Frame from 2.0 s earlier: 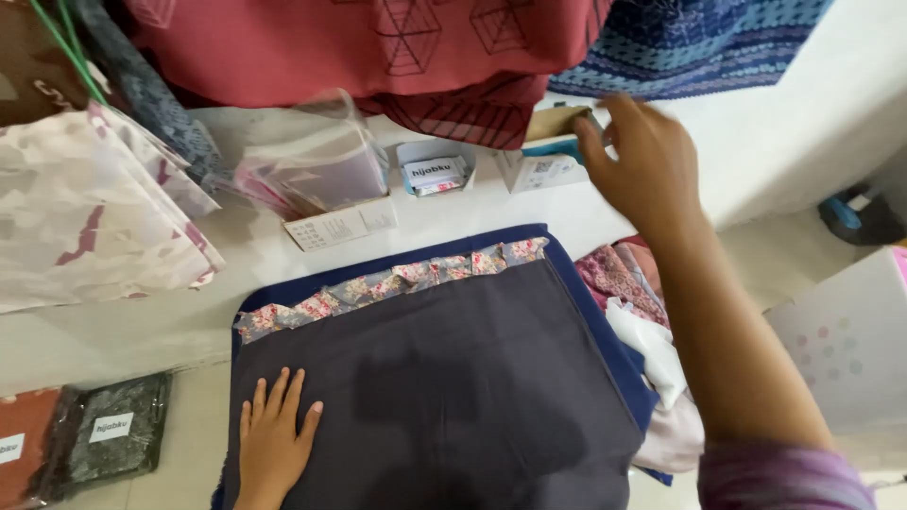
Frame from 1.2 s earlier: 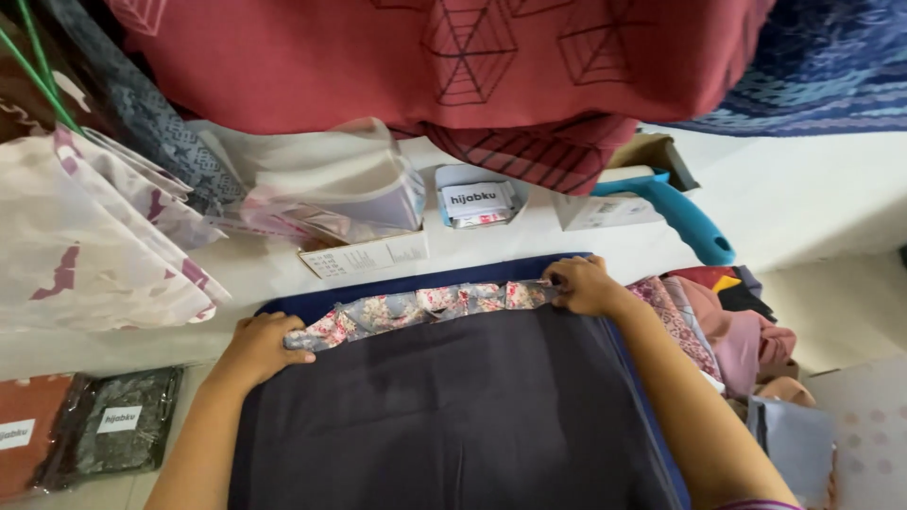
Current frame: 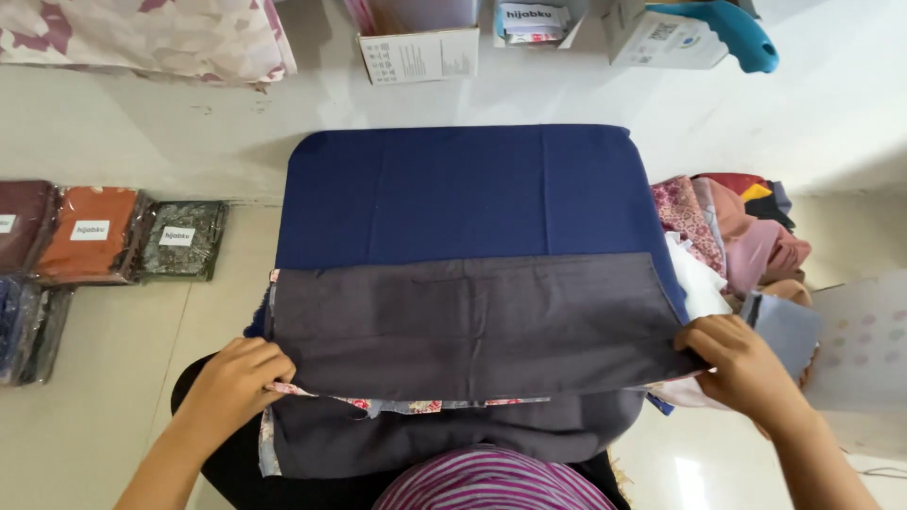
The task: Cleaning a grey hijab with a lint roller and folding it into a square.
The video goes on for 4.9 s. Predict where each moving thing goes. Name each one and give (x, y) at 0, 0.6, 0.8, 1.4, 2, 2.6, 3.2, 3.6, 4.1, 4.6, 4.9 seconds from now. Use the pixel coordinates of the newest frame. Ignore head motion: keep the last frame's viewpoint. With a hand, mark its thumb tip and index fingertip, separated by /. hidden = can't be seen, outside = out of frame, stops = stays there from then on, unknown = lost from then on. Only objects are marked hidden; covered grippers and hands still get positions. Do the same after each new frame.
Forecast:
grey hijab with floral trim: (468, 357) (454, 352) (457, 358) (467, 350) (508, 364) (500, 260) (462, 258) (463, 241) stops
left hand: (283, 377)/(275, 389) (279, 342)/(280, 318) (299, 293)/(297, 265) (275, 272)/(275, 276) outside (76, 118)/(74, 123) (310, 147)/(298, 150) (419, 173)/(417, 146) (371, 173)/(362, 149) (294, 288)/(284, 299) (306, 289)/(296, 308)
right hand: (718, 365)/(680, 349) (658, 293)/(654, 284) (631, 259)/(632, 245) (659, 255)/(660, 258) outside outside (614, 136)/(622, 141) (467, 165)/(467, 153) (583, 155)/(595, 131) (593, 201)/(599, 172) (586, 207)/(590, 181)

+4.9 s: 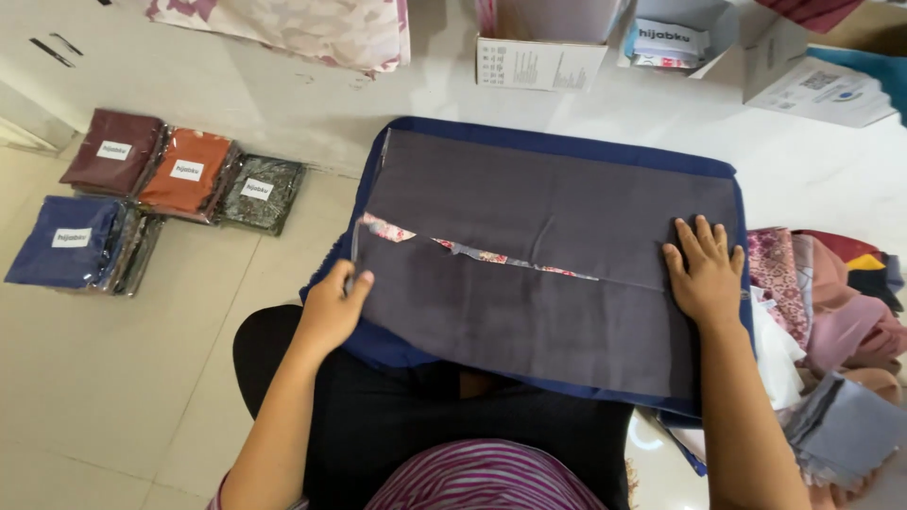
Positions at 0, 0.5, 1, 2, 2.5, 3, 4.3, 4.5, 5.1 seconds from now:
blue-handled lint roller: (872, 65) (872, 65) (872, 65) (872, 65) (872, 65) (872, 65) outside (739, 209) (487, 211)
left hand: (369, 274)/(355, 290) (354, 293)/(344, 267) (342, 302)/(344, 300) (349, 301)/(318, 321) (481, 207)/(474, 172) (512, 187)/(510, 158) (441, 146)/(429, 126) (448, 159)/(436, 126) (423, 168)/(422, 143)
right hand: (668, 249)/(679, 221) (668, 246)/(678, 221) (667, 246)/(677, 222) (668, 248)/(677, 223) (561, 231)/(566, 198) (576, 207)/(579, 176) outside (785, 241)/(794, 225) (512, 189)/(531, 210)

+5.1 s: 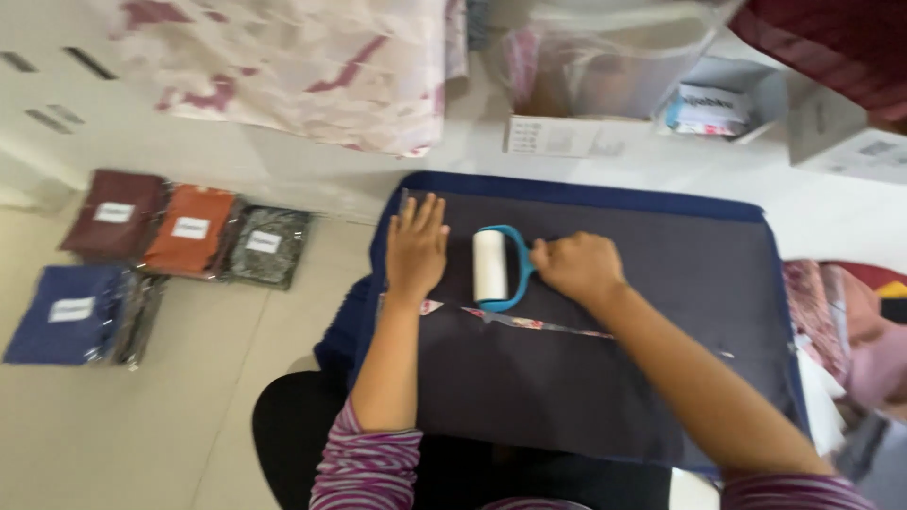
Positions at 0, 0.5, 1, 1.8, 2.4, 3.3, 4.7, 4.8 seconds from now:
blue-handled lint roller: (510, 266) (774, 300) (479, 261) (593, 239) (650, 231) (470, 277) (752, 323) (796, 333)
left hand: (444, 228)/(442, 202) (449, 232)/(445, 202) (443, 226)/(443, 200) (446, 228)/(444, 201) (443, 228)/(444, 199) (413, 211)/(431, 198) (441, 229)/(432, 202) (440, 227)/(431, 201)
right hand: (537, 245)/(556, 265) (820, 280)/(858, 322) (506, 235)/(526, 257) (619, 227)/(632, 236) (682, 207)/(704, 239) (492, 249)/(507, 265) (803, 311)/(827, 351) (850, 320)/(882, 365)

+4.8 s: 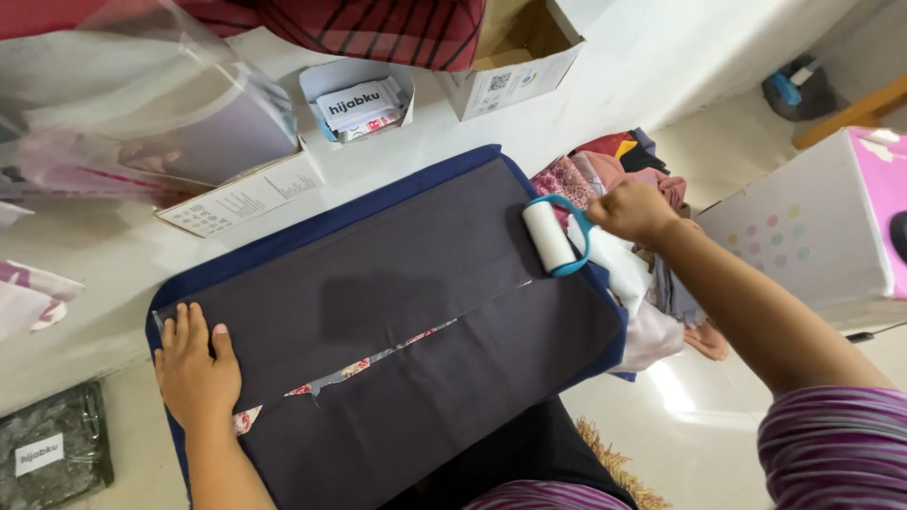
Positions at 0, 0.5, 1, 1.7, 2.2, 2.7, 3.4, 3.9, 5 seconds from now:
grey hijab with floral trim: (400, 343) (400, 343) (400, 343) (400, 343) (400, 343) (400, 343) (391, 346) (387, 331) (371, 293)
blue-handled lint roller: (564, 232) (269, 332) (446, 204) (554, 175) (547, 45) (550, 71) stops
left hand: (215, 328)/(192, 305) (168, 344)/(185, 309) (191, 334)/(193, 310) (198, 328)/(192, 308) (203, 328)/(193, 306) (210, 328)/(198, 308) outside outside (164, 335)/(156, 356)
right hand: (589, 202)/(624, 222) (281, 297)/(312, 301) (461, 175)/(487, 184) (580, 138)/(600, 175) (561, 24)/(560, 74) (641, 29)/(601, 80) (598, 369)/(582, 347) (582, 370)/(577, 333) (516, 193)/(523, 198)

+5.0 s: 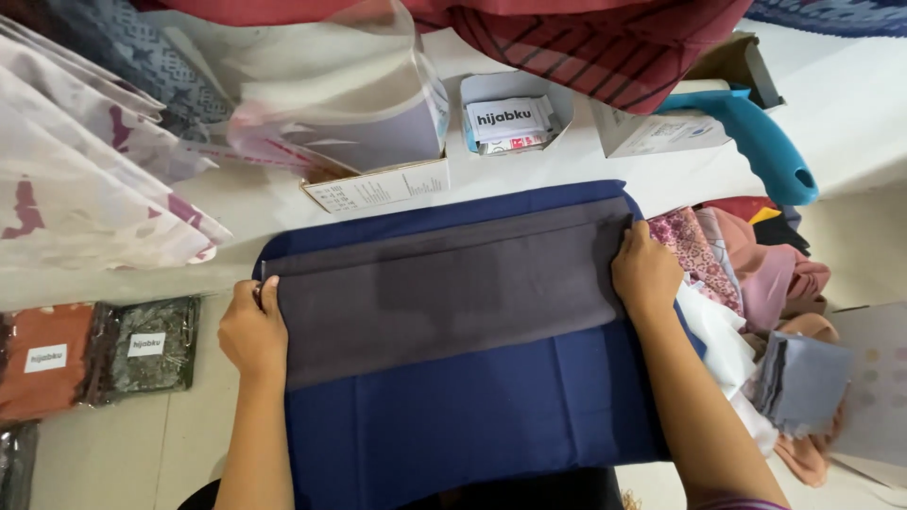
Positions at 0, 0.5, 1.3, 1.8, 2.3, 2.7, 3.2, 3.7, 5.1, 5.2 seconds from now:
grey hijab with floral trim: (451, 290) (461, 332) (468, 350) (461, 352) (460, 355) (469, 355) (467, 339) (464, 353) (465, 344) (465, 344)
left hand: (270, 278)/(258, 294) (223, 468)/(231, 458) (348, 369)/(354, 336) (348, 326)/(348, 322) (381, 379)/(381, 330) (336, 346)/(344, 327) (263, 253)/(270, 223) (309, 327)/(319, 305) (353, 285)/(356, 253) (353, 286)/(355, 251)
right hand: (629, 234)/(636, 241) (713, 359)/(702, 356) (633, 311)/(654, 299) (543, 364)/(540, 321) (576, 301)/(564, 281) (607, 280)/(597, 271) (654, 176)/(633, 161) (632, 276)/(611, 249) (590, 237)/(585, 206) (591, 231)/(588, 202)

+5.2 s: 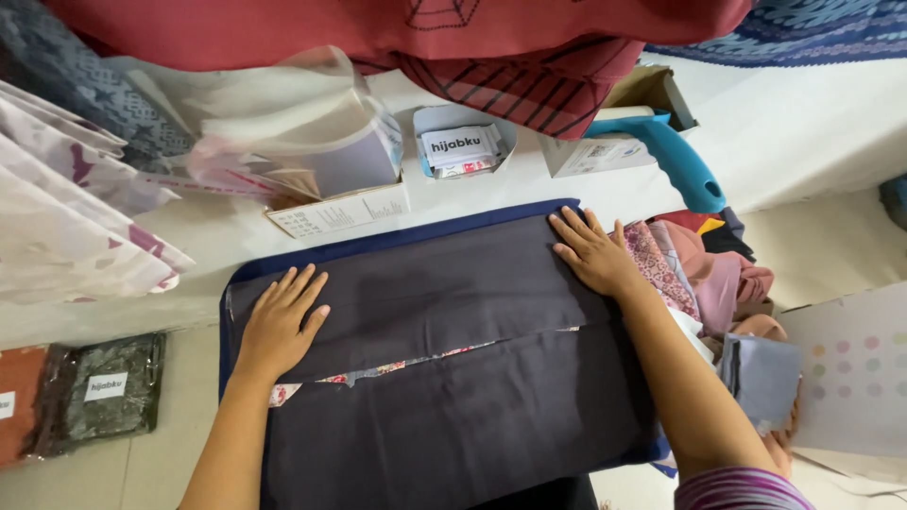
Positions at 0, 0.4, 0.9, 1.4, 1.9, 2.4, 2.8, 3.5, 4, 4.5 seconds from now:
blue-handled lint roller: (652, 137) (652, 137) (652, 137) (652, 137) (652, 137) (652, 137) (652, 137) (652, 137) (654, 115) (480, 306)
left hand: (326, 310)/(327, 275) (335, 310)/(328, 274) (352, 361)/(344, 316) (353, 339)/(352, 332) (380, 314)/(377, 306) (324, 354)/(291, 317) (375, 297)/(365, 268) (349, 301)/(304, 273) (290, 307)/(272, 284) (284, 318)/(266, 291)
right hand: (554, 247)/(550, 219) (479, 269)/(468, 239) (541, 281)/(540, 238) (516, 307)/(502, 294) (482, 276)/(473, 261) (557, 265)/(563, 232) (459, 276)/(449, 245) (634, 227)/(634, 219) (660, 138)/(683, 116) (506, 301)/(513, 280)

